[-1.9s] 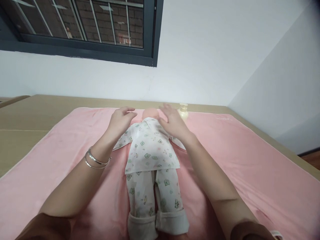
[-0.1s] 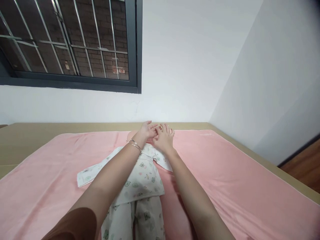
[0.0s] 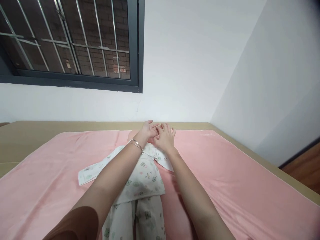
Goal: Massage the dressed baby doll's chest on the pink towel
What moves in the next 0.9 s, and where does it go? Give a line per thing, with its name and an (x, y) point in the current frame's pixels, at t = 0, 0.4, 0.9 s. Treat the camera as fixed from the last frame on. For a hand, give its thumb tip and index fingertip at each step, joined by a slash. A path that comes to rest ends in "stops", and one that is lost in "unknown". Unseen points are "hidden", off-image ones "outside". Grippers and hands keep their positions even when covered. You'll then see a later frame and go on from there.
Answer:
left hand: (153, 122)/(159, 124) (148, 125)/(151, 125) (127, 138)/(132, 136)
right hand: (156, 137)/(157, 128) (156, 139)/(158, 130) (158, 141)/(159, 134)

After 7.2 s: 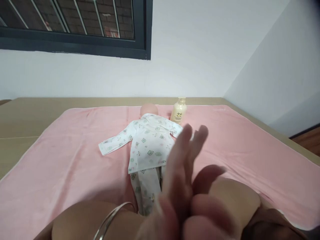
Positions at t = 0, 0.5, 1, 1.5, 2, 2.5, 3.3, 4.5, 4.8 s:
baby doll in white patterned pajamas: (149, 155) (149, 155) (149, 155) (151, 157) (155, 156) stops

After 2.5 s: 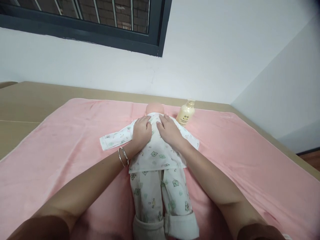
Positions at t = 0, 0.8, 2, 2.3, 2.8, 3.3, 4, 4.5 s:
left hand: (148, 123)/(152, 118) (152, 122)/(155, 118) (153, 123)/(153, 118) (154, 127)/(152, 119) (152, 124)/(151, 118) stops
right hand: (157, 124)/(158, 117) (155, 133)/(152, 121) (160, 129)/(160, 122) (161, 123)/(162, 117) (161, 122)/(162, 116) (162, 127)/(163, 129) (159, 124)/(159, 118) (157, 126)/(158, 121)

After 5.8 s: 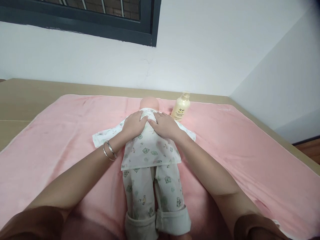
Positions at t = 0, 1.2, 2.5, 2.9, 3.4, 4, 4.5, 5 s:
left hand: (146, 116)/(145, 114) (146, 114)/(145, 111) (142, 118)/(146, 115) (144, 119)/(146, 114) (144, 116)/(146, 111) (170, 78)/(178, 86) (172, 79)/(180, 88) (147, 83)/(163, 86)
right hand: (149, 119)/(152, 116) (148, 119)/(152, 116) (151, 116)/(150, 107) (150, 117)/(149, 106) (148, 120)/(148, 113) (186, 92)/(188, 82) (178, 94)/(181, 89) (177, 94)/(181, 90)

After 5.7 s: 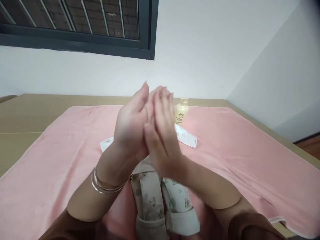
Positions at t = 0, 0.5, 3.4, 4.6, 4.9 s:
baby doll in white patterned pajamas: (153, 175) (153, 175) (153, 175) (155, 157) (153, 160)
left hand: (142, 88)/(164, 86) (199, 115)/(206, 105) (189, 118)/(203, 118) (143, 121)/(145, 116) (143, 123)/(146, 117)
right hand: (145, 123)/(155, 84) (200, 96)/(190, 72) (193, 103)/(184, 65) (149, 131)/(147, 121) (149, 135)/(151, 123)

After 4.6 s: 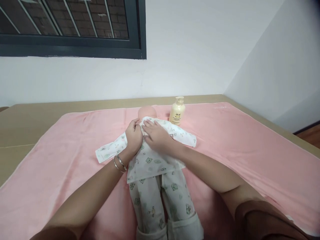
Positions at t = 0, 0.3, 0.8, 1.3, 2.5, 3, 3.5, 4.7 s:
left hand: (138, 125)/(140, 119) (138, 127)/(141, 120) (139, 127)/(142, 121) (145, 127)/(144, 123) (149, 130)/(148, 126) (147, 127)/(148, 128) (149, 128)/(149, 129) (146, 127)/(146, 129)
right hand: (145, 135)/(142, 124) (145, 140)/(146, 126) (144, 143)/(145, 128) (150, 128)/(153, 119) (154, 127)/(156, 125) (152, 128)/(154, 121) (153, 130)/(154, 127) (153, 129)/(157, 134)

